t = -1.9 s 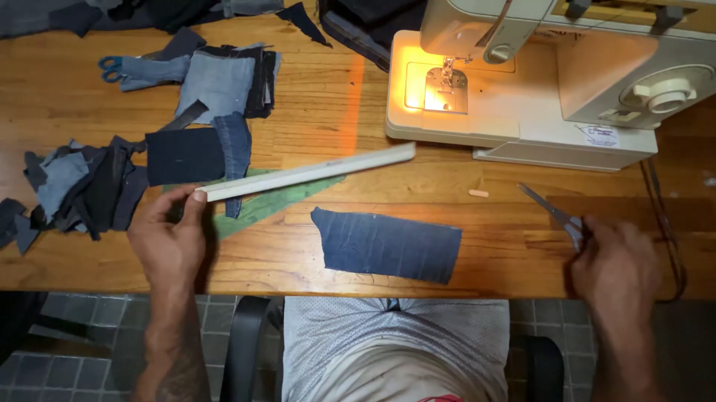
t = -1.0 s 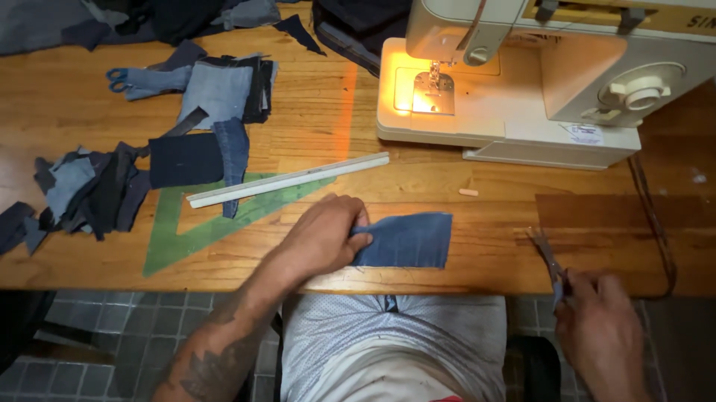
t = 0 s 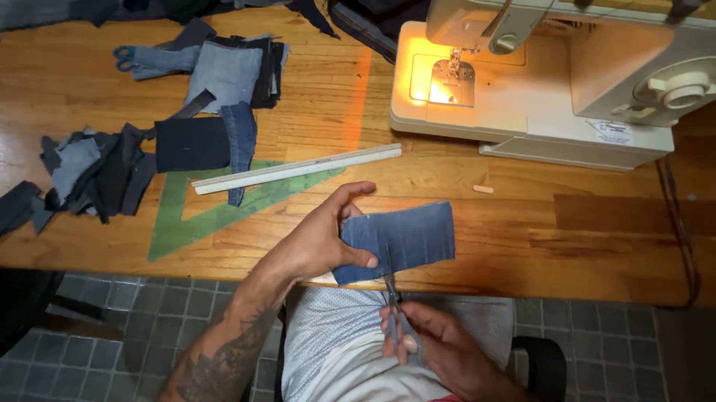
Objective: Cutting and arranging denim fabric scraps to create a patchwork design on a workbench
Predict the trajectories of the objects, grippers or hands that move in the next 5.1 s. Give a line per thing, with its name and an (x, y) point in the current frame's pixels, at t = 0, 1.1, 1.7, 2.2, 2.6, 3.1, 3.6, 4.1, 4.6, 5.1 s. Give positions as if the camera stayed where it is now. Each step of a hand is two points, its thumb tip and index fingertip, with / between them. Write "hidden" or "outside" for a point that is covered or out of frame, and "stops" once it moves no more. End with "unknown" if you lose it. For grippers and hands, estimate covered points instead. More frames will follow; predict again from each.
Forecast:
grey-handled scissors: (395, 307) (396, 313) (415, 325) (423, 326) (424, 330) (422, 332) (417, 326) (421, 313) (422, 280) (515, 228)
blue denim rectangle: (403, 239) (400, 246) (392, 277) (397, 281) (396, 283) (392, 285) (392, 288) (400, 286) (400, 281) (414, 222)
left hand: (375, 267)/(375, 188) (374, 264)/(387, 210) (384, 292)/(401, 264) (396, 299)/(431, 256) (395, 299)/(429, 253) (391, 300)/(427, 252) (394, 308)/(431, 256) (402, 310)/(438, 260) (406, 306)/(440, 257) (420, 214)/(416, 191)
right hand: (401, 336)/(381, 318) (400, 345)/(385, 327) (426, 376)/(407, 350) (441, 388)/(406, 354) (450, 397)/(413, 356) (448, 397)/(416, 361) (437, 382)/(410, 352) (443, 365)/(410, 334) (470, 319)/(412, 307) (529, 262)/(525, 226)

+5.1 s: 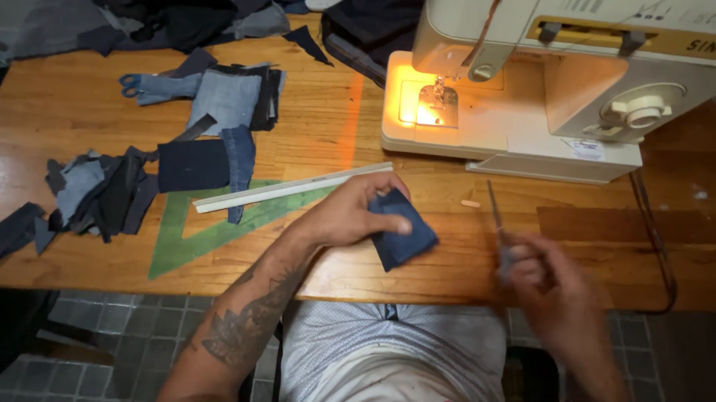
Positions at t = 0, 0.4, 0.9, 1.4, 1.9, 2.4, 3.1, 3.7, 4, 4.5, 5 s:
white ruler: (295, 188) (295, 188) (295, 188) (295, 188) (295, 188) (295, 188) (295, 188) (295, 188) (295, 188) (295, 188) (280, 189)
grey-handled scissors: (501, 240) (601, 234) stops
blue denim rectangle: (405, 234) (428, 238) (449, 222) (403, 220) (388, 229) (395, 218) (395, 218) (410, 235) (400, 234) (372, 219) (325, 165)
small blue denim offcut: hidden (419, 210) (350, 143) (305, 102) stops
dark navy denim square: (194, 165) (194, 165) (194, 165) (202, 162) (170, 147) (325, 201) (395, 256) (484, 239) (448, 226) (395, 242) (345, 175)
left hand: (411, 228)/(407, 206) (420, 198)/(409, 206) (343, 129)/(350, 143) (199, 155)/(190, 138) (156, 151)/(144, 144) (301, 203)/(300, 182) (358, 237)/(388, 242) (391, 227)/(388, 198) (375, 225)/(372, 191) (292, 220)/(294, 205) (242, 200)/(230, 175)
right hand: (516, 272)/(511, 238) (607, 279)/(600, 253) (459, 217)/(470, 210) (408, 252)/(398, 246) (396, 264)/(393, 256) (383, 262)/(376, 227) (408, 274)/(399, 270) (500, 235)/(513, 237) (441, 266)/(444, 232) (384, 278)/(384, 246) (351, 177)/(347, 166)

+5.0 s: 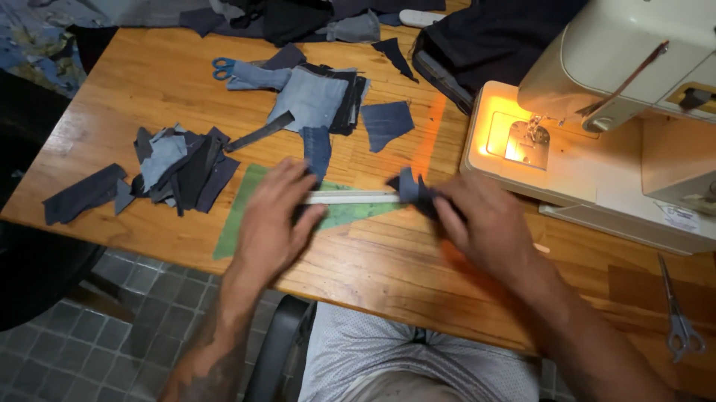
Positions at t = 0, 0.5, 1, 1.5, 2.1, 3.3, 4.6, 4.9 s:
white ruler: (354, 198) (350, 223) (224, 50) (188, 76) stops
blue denim rectangle: (412, 186) (398, 147) stops
dark navy denim square: (426, 199) (403, 155) (414, 162) (414, 162) (414, 162) (414, 162) (431, 154) (509, 277)
light blue and grey denim patchwork: (309, 99) (309, 99) (309, 99) (309, 99) (298, 67) (465, 274) (454, 270) (454, 270)
tapered blue denim strip: (315, 160) (315, 177) (308, 169) stops
left hand: (324, 205)/(316, 179) (308, 219)/(315, 208) (154, 92)/(157, 84) (250, 101)/(243, 92) (274, 49)/(276, 55) (424, 255)/(419, 255) (414, 144)/(407, 144) (509, 291)/(491, 294)
right hand: (434, 202)/(433, 191) (401, 165)/(399, 162) (399, 185)/(394, 177) (368, 195)/(368, 194) (376, 197)/(372, 191) (509, 279)/(522, 287) (507, 283)/(512, 272) (514, 302)/(488, 273)

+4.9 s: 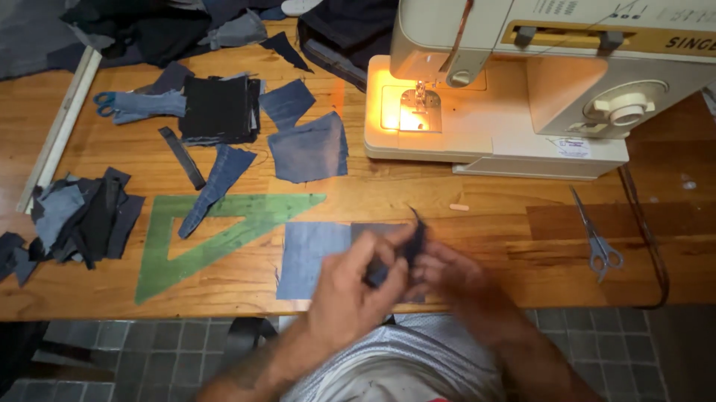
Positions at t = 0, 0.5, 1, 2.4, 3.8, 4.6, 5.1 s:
dark navy denim square: (406, 249) (415, 293) (391, 265) (388, 262) (390, 258) (405, 210) (411, 236)
light blue and grey denim patchwork: (336, 255) (336, 255) (336, 255) (336, 255) (336, 255) (368, 226) (367, 236)
left hand: (404, 264)/(387, 271) (422, 297)/(418, 266) (402, 237)/(395, 219) (391, 229)/(390, 224) (386, 228)/(386, 226) (401, 173)/(392, 171) (415, 214)/(412, 200)
right hand: (433, 268)/(413, 246) (408, 294)/(421, 277) (403, 278)/(420, 265) (400, 285)/(421, 282) (408, 308)/(409, 267) (420, 207)/(435, 199) (433, 110)/(447, 98)

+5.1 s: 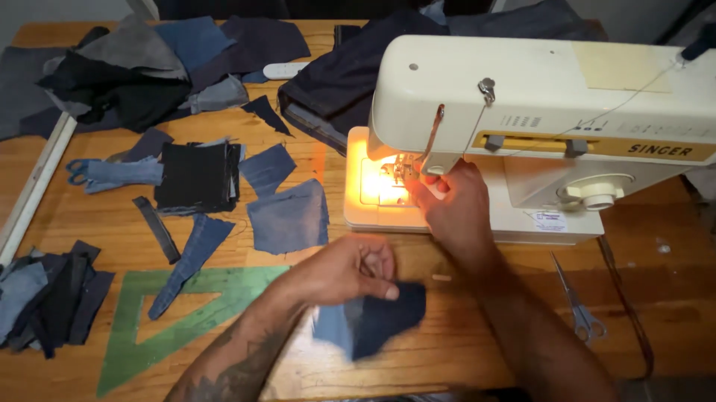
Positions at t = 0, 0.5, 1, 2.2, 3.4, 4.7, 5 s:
left hand: (395, 295)/(391, 279) (377, 181)/(373, 171) (395, 173)/(372, 174) (380, 172)/(361, 174) (381, 172)/(373, 171) (339, 164)/(329, 168) (405, 201)/(406, 192)
right hand: (410, 186)/(423, 173) (389, 177)/(418, 157) (395, 181)/(410, 166) (401, 177)/(415, 168) (390, 156)/(414, 157) (405, 204)/(412, 198) (384, 220)/(404, 224)

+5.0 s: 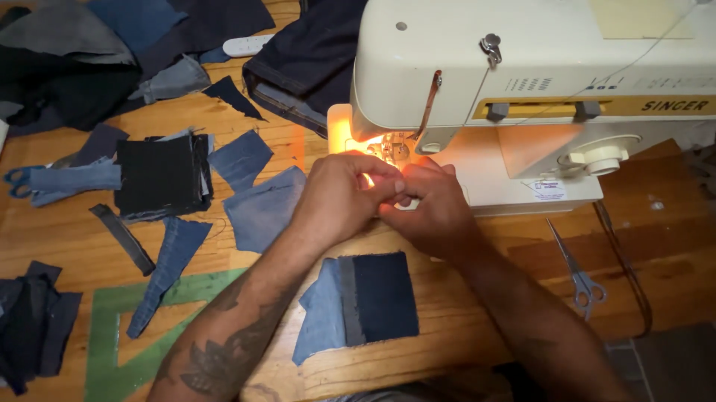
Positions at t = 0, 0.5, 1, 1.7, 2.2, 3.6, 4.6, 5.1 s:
left hand: (398, 184)/(397, 175) (381, 239)/(380, 245) (359, 200)/(357, 207) (384, 176)/(387, 176) (373, 173)/(370, 168) (368, 163)/(353, 159) (364, 157)/(359, 157) (364, 156)/(361, 156)
right hand: (375, 206)/(397, 208) (380, 250)/(376, 249) (386, 202)/(389, 205) (385, 183)/(385, 179) (390, 178)/(396, 182) (405, 161)/(417, 161) (400, 165)/(425, 175) (399, 161)/(423, 175)

